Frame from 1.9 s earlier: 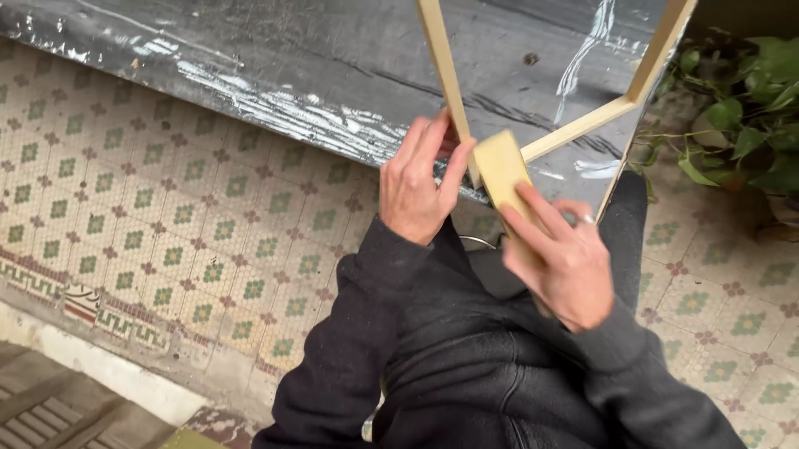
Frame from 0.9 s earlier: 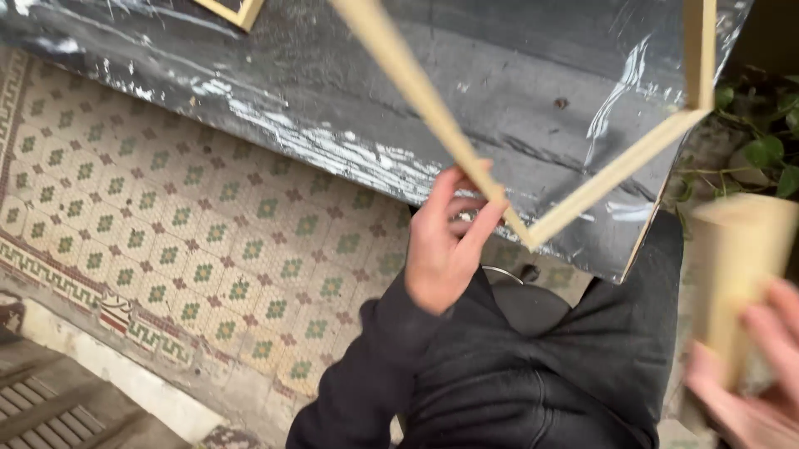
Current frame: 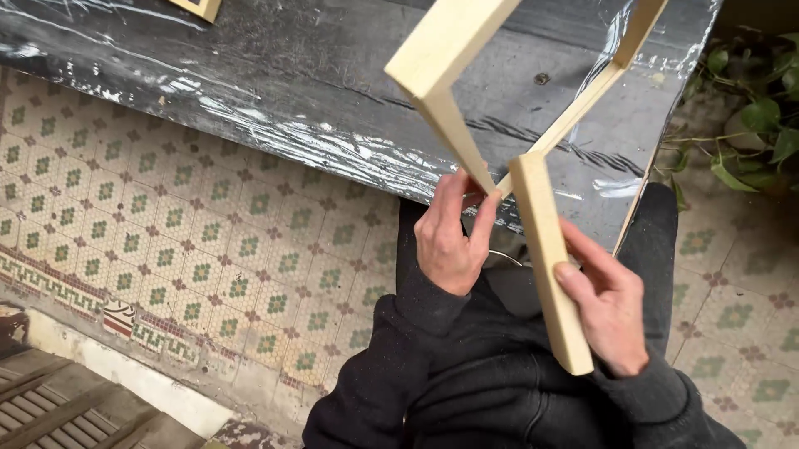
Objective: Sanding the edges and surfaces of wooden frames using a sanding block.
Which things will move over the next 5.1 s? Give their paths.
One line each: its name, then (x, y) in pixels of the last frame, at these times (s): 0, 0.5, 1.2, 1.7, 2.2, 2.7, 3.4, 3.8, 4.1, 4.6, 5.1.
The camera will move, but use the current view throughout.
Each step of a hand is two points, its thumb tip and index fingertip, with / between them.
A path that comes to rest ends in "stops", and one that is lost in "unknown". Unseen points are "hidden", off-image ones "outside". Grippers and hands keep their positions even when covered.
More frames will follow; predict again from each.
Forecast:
light wooden rectangular frame: (572, 115) (579, 116) (572, 110) (568, 114) (566, 113) (569, 113) (551, 128) (560, 121) (572, 116) (569, 116) (579, 107)
wooden sanding block: (551, 262) (525, 206) (542, 230) (564, 220) (560, 206) (551, 219) (671, 179) (653, 211) (640, 233) (532, 185) (554, 174)
left hand: (492, 194)/(474, 163) (492, 190)/(470, 152) (478, 173)/(452, 130) (480, 171)/(453, 127) (472, 170)/(444, 126) (474, 162)/(448, 118) (464, 166)/(439, 125) (461, 170)/(442, 139) (459, 149)/(441, 118) (463, 148)/(437, 109) (468, 157)/(445, 116)
right hand: (559, 270)/(564, 224) (529, 209)/(522, 167) (536, 260)/(524, 220) (558, 252)/(547, 216) (558, 240)/(541, 201) (549, 260)/(534, 218) (657, 222)/(652, 177) unknown

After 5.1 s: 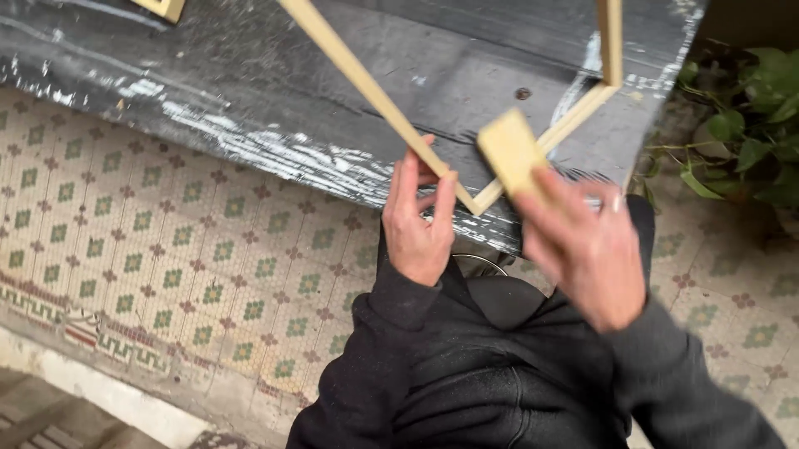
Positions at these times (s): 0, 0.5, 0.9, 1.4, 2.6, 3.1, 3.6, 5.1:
light wooden rectangular frame: (562, 128) (578, 118) (718, 135) (598, 170) (609, 189) (609, 191) (607, 192) (630, 167)
wooden sanding block: (537, 193) (637, 264) (571, 237) (508, 212) (488, 245) (483, 226) (486, 217) (540, 243)
left hand: (451, 176)/(427, 134) (450, 126)/(445, 54) (599, 202)/(632, 116) (467, 255)/(455, 227) (465, 256)/(452, 231) (465, 255)/(453, 230) (464, 258)/(453, 231) (472, 242)/(464, 216)
right hand: (540, 232)/(529, 192) (626, 308)/(630, 265) (511, 265)/(514, 225) (508, 262)/(498, 230) (511, 288)/(495, 251) (513, 284)/(499, 250) (512, 280)/(497, 246) (551, 271)/(540, 231)

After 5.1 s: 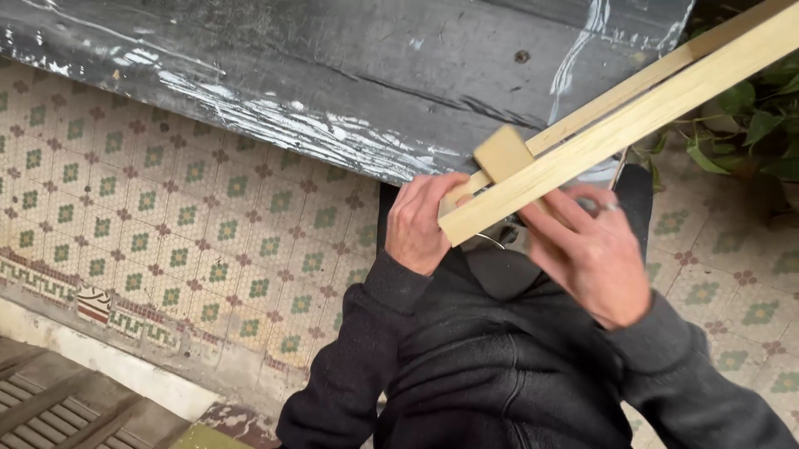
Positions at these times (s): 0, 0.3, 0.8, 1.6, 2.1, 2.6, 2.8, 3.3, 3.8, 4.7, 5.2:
light wooden rectangular frame: (630, 122) (628, 131) (621, 135) (621, 130) (615, 128) (625, 111) (612, 112) (611, 106) (598, 107) (586, 115) (585, 105)
wooden sanding block: (537, 202) (517, 161) (551, 138) (522, 161) (615, 93) (575, 173) (627, 74) (589, 163) (689, 102) (666, 114) (643, 118)
left hand: (469, 201)/(461, 175) (472, 195)/(464, 179) (473, 196)/(456, 197) (471, 194)/(454, 196) (472, 198)/(455, 198) (465, 199)/(451, 199) (467, 197)/(455, 196) (467, 195)/(460, 190) stops
right hand: (548, 230)/(537, 189) (552, 228)/(542, 186) (551, 216)/(541, 172) (563, 226)/(550, 179) (595, 184)/(592, 149) (592, 204)/(580, 159) (614, 173)/(606, 128) (612, 198)/(603, 155) (646, 163)/(646, 116) (659, 163)/(659, 123) (657, 153)/(652, 113)

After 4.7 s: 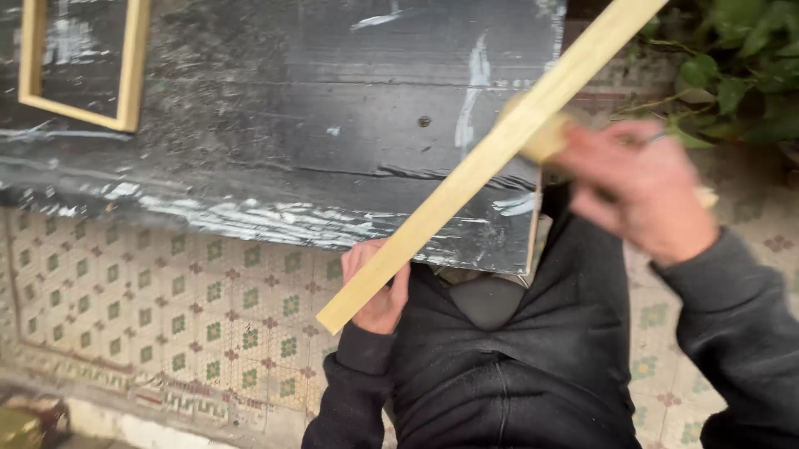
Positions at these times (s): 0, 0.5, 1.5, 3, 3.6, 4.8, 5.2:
light wooden rectangular frame: (493, 152) (487, 145) (459, 173) (455, 179) (454, 172) (472, 153) (470, 146)
wooden sanding block: (552, 142) (534, 149) (577, 107) (519, 160) (490, 151) (471, 219) (465, 205)
left hand: (403, 253)/(396, 241) (404, 250)/(395, 243) (389, 252)/(385, 242) (390, 248)/(380, 242) (387, 244)/(376, 238) (389, 242)/(377, 232) (390, 241)/(377, 230)
right hand: (563, 184)/(546, 153) (558, 176)/(538, 144) (559, 152)/(541, 120) (541, 180)/(516, 149) (519, 196)/(493, 157) (495, 247)/(464, 217) (466, 249)/(436, 219)

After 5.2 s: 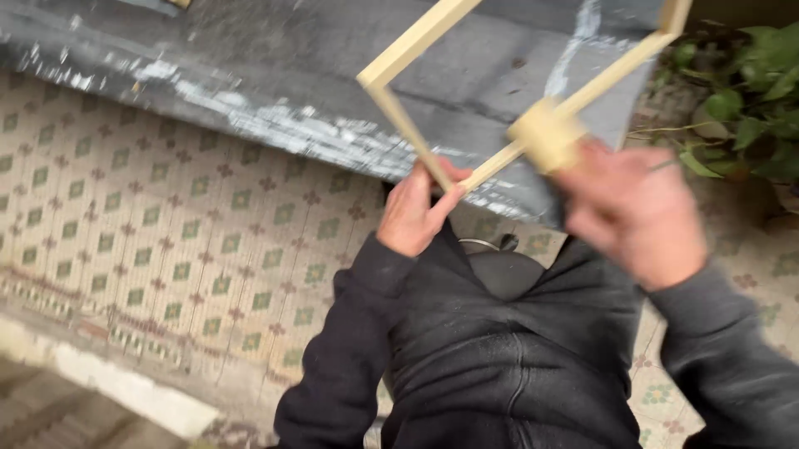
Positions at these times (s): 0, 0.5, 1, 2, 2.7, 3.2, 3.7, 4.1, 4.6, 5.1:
light wooden rectangular frame: (581, 100) (572, 109) (555, 123) (553, 120) (564, 110) stops
wooden sanding block: (568, 156) (525, 154) (528, 194) (513, 198) (501, 220) (497, 220) (499, 218) (522, 208) (501, 225) (515, 254)
left hand: (462, 185)/(449, 172) (466, 184)/(453, 168) (452, 186)/(431, 137) (455, 190)/(438, 145) (458, 186)/(437, 143) (457, 190)/(426, 129) (457, 188)/(428, 127) stops
right hand: (551, 203)/(534, 164) (545, 211)/(531, 168) (534, 234)/(519, 195) (511, 241)/(493, 200) (502, 248)/(490, 211) (503, 255)/(490, 215) (502, 246)/(488, 208) (506, 245)/(494, 209) (494, 253)/(479, 214) (515, 284)/(499, 243)

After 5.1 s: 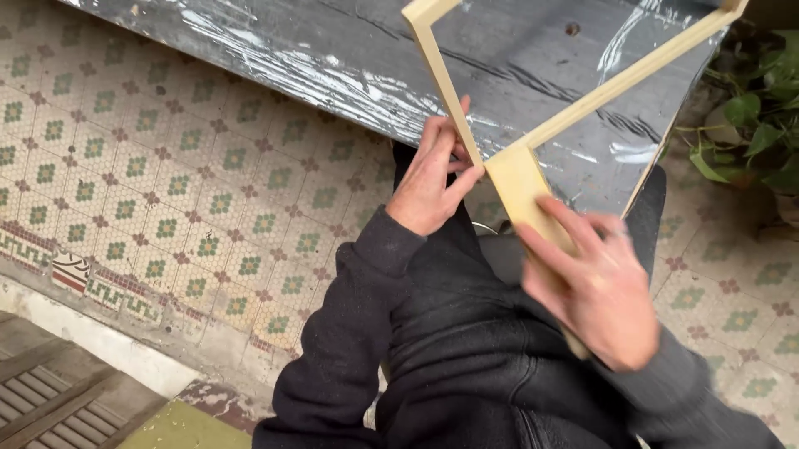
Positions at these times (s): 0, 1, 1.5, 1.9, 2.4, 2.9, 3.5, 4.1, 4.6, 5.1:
light wooden rectangular frame: (609, 90) (606, 86) (619, 96) (644, 94) (553, 143) (609, 107) (679, 109) (695, 105) stops
wooden sanding block: (542, 237) (568, 173) (631, 194) (677, 210) (730, 228) (703, 252) (683, 266) (626, 237) (646, 224) (648, 227)
left hand: (481, 167)/(466, 96) (480, 167)/(463, 95) (489, 183)/(464, 111) (507, 193)/(477, 116) (433, 196)/(406, 135) (566, 153)/(576, 94) (552, 233)/(590, 204) (597, 239)/(632, 222) (596, 237)/(645, 190) (603, 238)/(657, 173)
right hand: (536, 268)/(526, 224) (546, 217)/(542, 170) unknown

